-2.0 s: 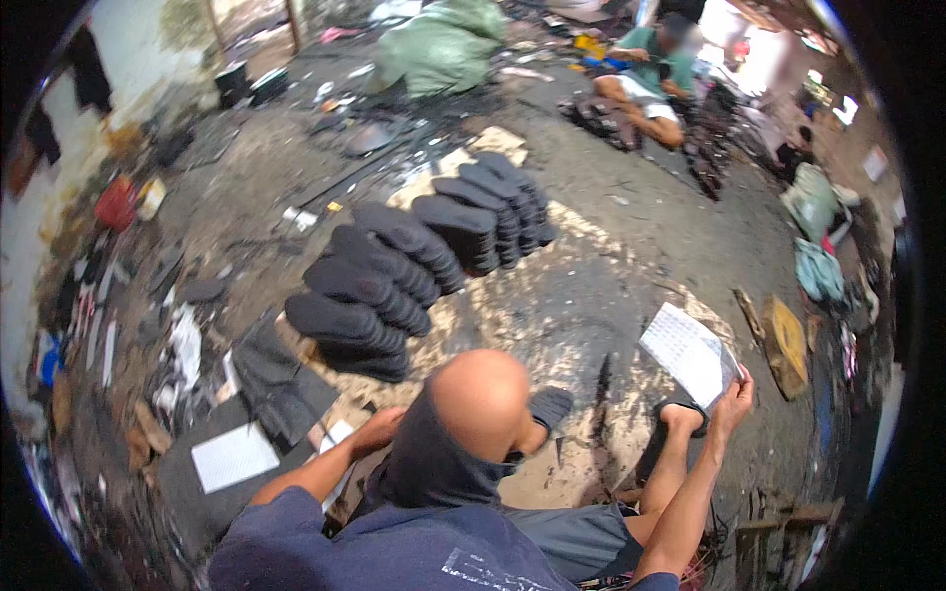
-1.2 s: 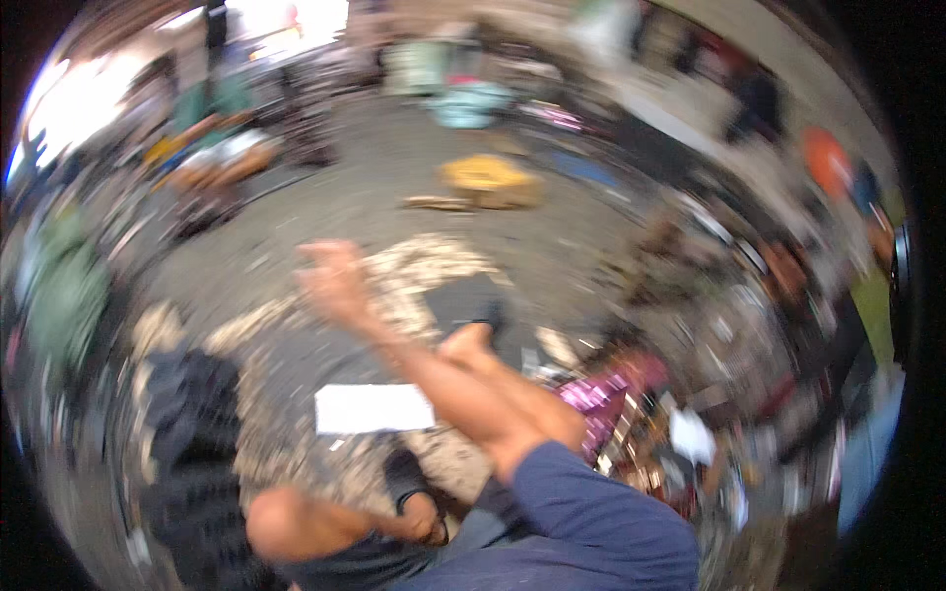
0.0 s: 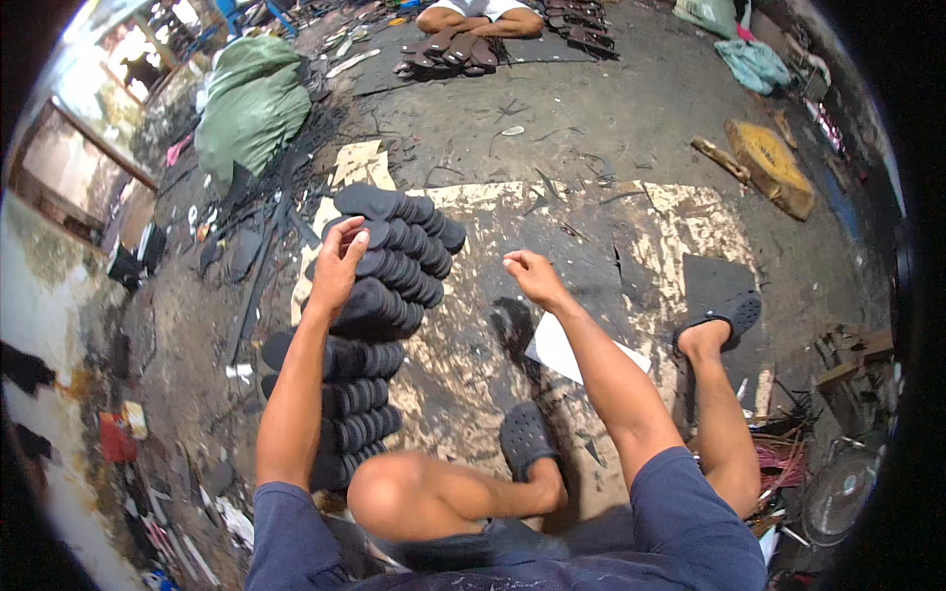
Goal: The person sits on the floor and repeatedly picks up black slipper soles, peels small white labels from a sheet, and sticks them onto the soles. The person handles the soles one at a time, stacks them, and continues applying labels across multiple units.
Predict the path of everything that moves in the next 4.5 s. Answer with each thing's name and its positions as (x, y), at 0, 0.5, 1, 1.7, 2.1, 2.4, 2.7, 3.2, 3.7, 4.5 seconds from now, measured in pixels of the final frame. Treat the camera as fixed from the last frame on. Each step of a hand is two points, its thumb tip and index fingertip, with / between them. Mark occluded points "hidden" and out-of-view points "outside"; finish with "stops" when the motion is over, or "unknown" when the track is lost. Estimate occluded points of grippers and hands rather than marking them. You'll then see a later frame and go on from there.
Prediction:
white label sheet: (569, 352) (569, 352) (569, 352) (569, 352) (569, 352) (569, 352) (569, 352) (593, 350) (623, 330) (670, 285)
stack of black soles: (402, 214) (405, 217) (525, 262) (570, 268) (611, 311) (609, 335) (579, 322) (528, 335) (557, 341) (611, 397)
left hand: (364, 236)/(362, 224) (389, 198)/(358, 192) (499, 279)/(472, 255) (567, 306)/(527, 251) (601, 325)/(571, 284) (598, 324)/(578, 303) (595, 317)/(588, 307) (524, 315)/(529, 317) (560, 328)/(566, 330) (646, 346)/(630, 319)
right hand: (504, 262)/(505, 260) (435, 233)/(442, 238) (574, 299)/(579, 286) (579, 328)/(606, 298) (629, 335)/(648, 310) (625, 341)/(638, 323) (604, 340)/(594, 318) (593, 348)/(607, 331) (652, 351)/(660, 341) (707, 327)/(699, 303)

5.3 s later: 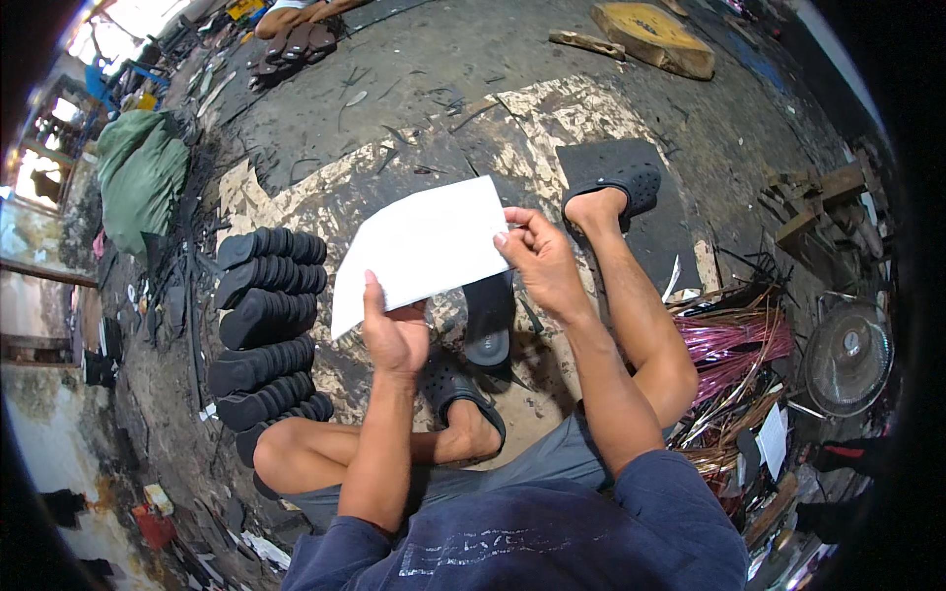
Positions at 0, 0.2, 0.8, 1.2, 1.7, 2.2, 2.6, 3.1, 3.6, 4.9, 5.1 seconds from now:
white label sheet: (421, 248) (419, 242) (430, 261) (418, 270) (414, 268) (418, 270) (403, 278) (374, 304) (366, 304) (408, 272) (419, 269)
left hand: (368, 274)/(386, 249) (335, 277)/(352, 249) (417, 279)/(432, 256) (419, 280)/(424, 260) (410, 281)/(427, 263) (429, 285)/(431, 266) (455, 289)/(448, 277) (461, 289)/(457, 280) (454, 284)/(451, 275) (445, 290)/(439, 276) (448, 291)/(441, 277)
right hand: (500, 238)/(499, 220) (528, 228)/(527, 211) (490, 256)/(482, 237) (487, 259)/(486, 240) (478, 270)/(478, 254) (469, 273)/(472, 260) (468, 276)/(469, 265) (471, 274)/(470, 267) (469, 272)/(467, 265) (463, 281)/(463, 267) (466, 279)/(468, 268)

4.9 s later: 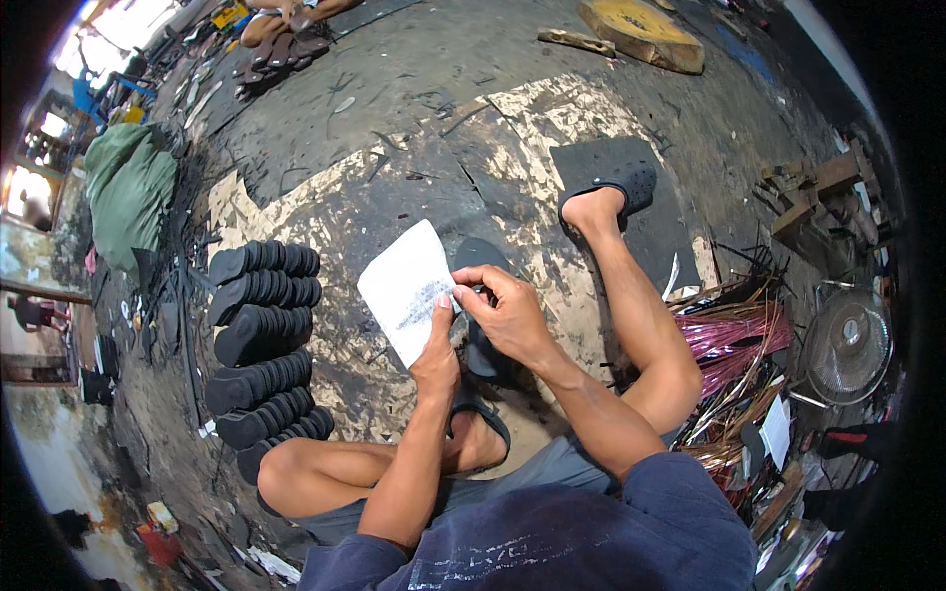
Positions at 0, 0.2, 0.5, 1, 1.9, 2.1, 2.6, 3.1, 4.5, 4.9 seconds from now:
white label sheet: (408, 290) (412, 287) (412, 289) (413, 289) (447, 253) (476, 243) (456, 264) (459, 256) (540, 325) (535, 330)
left hand: (444, 301)/(437, 286) (447, 302)/(439, 288) (448, 301)/(441, 287) (450, 303)/(440, 288) (359, 296)/(375, 275) (381, 293)/(393, 277) (442, 296)/(449, 281) (464, 301)/(450, 277) (521, 341)/(511, 338) (519, 359)/(510, 357)
right hand: (463, 292)/(461, 277) (466, 290)/(466, 277) (468, 286)/(468, 281) (465, 285)/(467, 281) (549, 230)/(548, 223) (585, 212)/(583, 204) (473, 292)/(474, 281) (471, 293)/(477, 285) (474, 248)/(480, 220) (485, 229)/(496, 234)

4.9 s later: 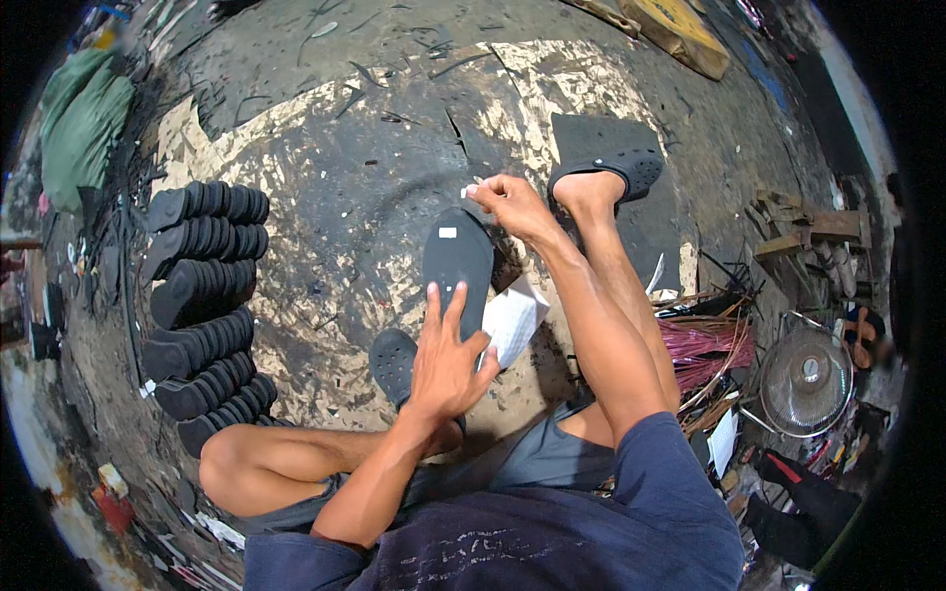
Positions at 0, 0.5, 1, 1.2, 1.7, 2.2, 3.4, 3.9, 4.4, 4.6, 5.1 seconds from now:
white label sheet: (511, 322) (510, 330) (507, 305) (475, 277) (435, 252) (420, 245) (492, 368) (495, 348) (499, 357) (496, 349) (482, 454)
black slipper sole: (457, 276) (459, 287) (528, 257) (521, 296) (521, 296) (521, 296) (521, 296) (521, 296) (521, 296) (521, 296) (539, 274)
small white label: (448, 232) (452, 248) (549, 192) (507, 230) (507, 230) (507, 230) (507, 230) (507, 230) (507, 230) (507, 230) (536, 200)
small white label: hidden hidden hidden hidden hidden (452, 289) (453, 217) (444, 236) stops
left hand: (490, 352)/(479, 348) (493, 366)/(483, 359) (469, 319)/(467, 312) (413, 283)/(423, 281) (430, 291)/(430, 272) (430, 285)/(423, 263) (493, 345)/(488, 339) (488, 340)/(477, 338) (482, 352)/(472, 350) (482, 349)/(470, 348) (449, 462)/(450, 455)
right hand: (467, 194)/(478, 200) (463, 214)/(479, 200) (546, 204)/(543, 189) (546, 208)/(549, 195) (455, 284)/(459, 270) (459, 280)/(461, 264) (458, 213)/(470, 186) (466, 203)/(482, 181) (490, 208)/(494, 191) (529, 210)/(543, 189) (517, 249)/(566, 193)

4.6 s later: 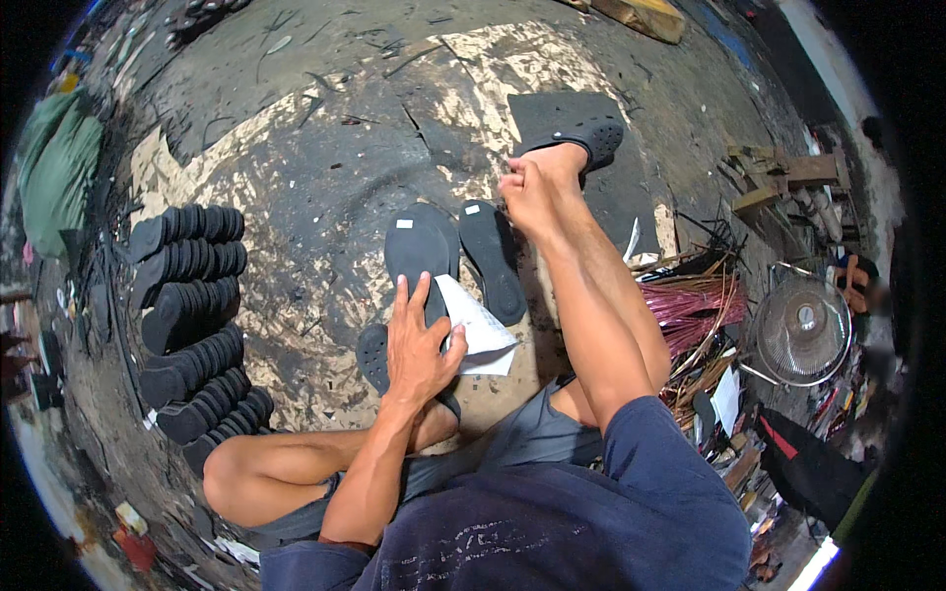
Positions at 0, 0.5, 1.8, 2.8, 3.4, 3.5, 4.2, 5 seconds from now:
white label sheet: (476, 329) (470, 433) (272, 381) (282, 337) (240, 274) (236, 272) (254, 269) (273, 291)
black slipper sole: (492, 262) (501, 244) (442, 275) stops
small white label: (471, 210) (496, 177) hidden hidden (419, 214) stops
left hand: (462, 331)/(451, 332) (438, 444)/(439, 437) (256, 374)/(244, 335) (282, 300)/(282, 280) (235, 285)/(241, 285) (234, 285)/(239, 286) (211, 319)/(209, 289) (286, 333)/(281, 319)
right hand: (494, 190)/(506, 169) (487, 229)/(528, 168) (504, 175)/(554, 140) (533, 183)/(578, 153) (449, 248)/(493, 187) (440, 260)/(484, 193) (437, 257)/(479, 206) (304, 315)/(319, 303)

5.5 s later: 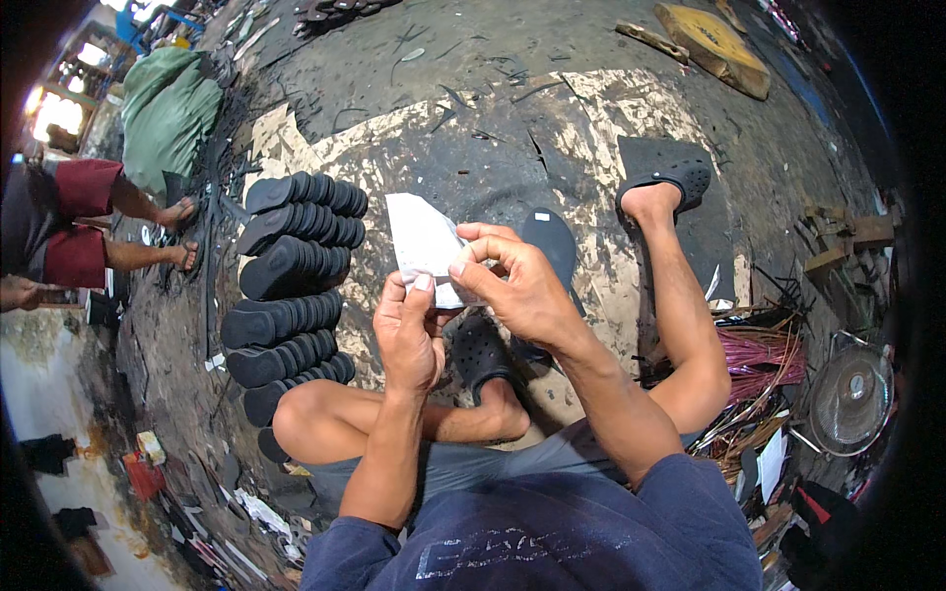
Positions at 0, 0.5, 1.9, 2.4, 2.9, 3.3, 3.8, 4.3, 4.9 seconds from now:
white label sheet: (424, 244) (429, 260) (478, 262) stops
left hand: (419, 284)/(422, 272) (424, 284)/(426, 282) (489, 285)/(483, 282) stops
right hand: (456, 268)/(457, 271) (454, 275)/(465, 266) (546, 227)/(554, 218) (546, 228)/(555, 217) (546, 229)/(556, 217) (552, 218)/(558, 216) stops

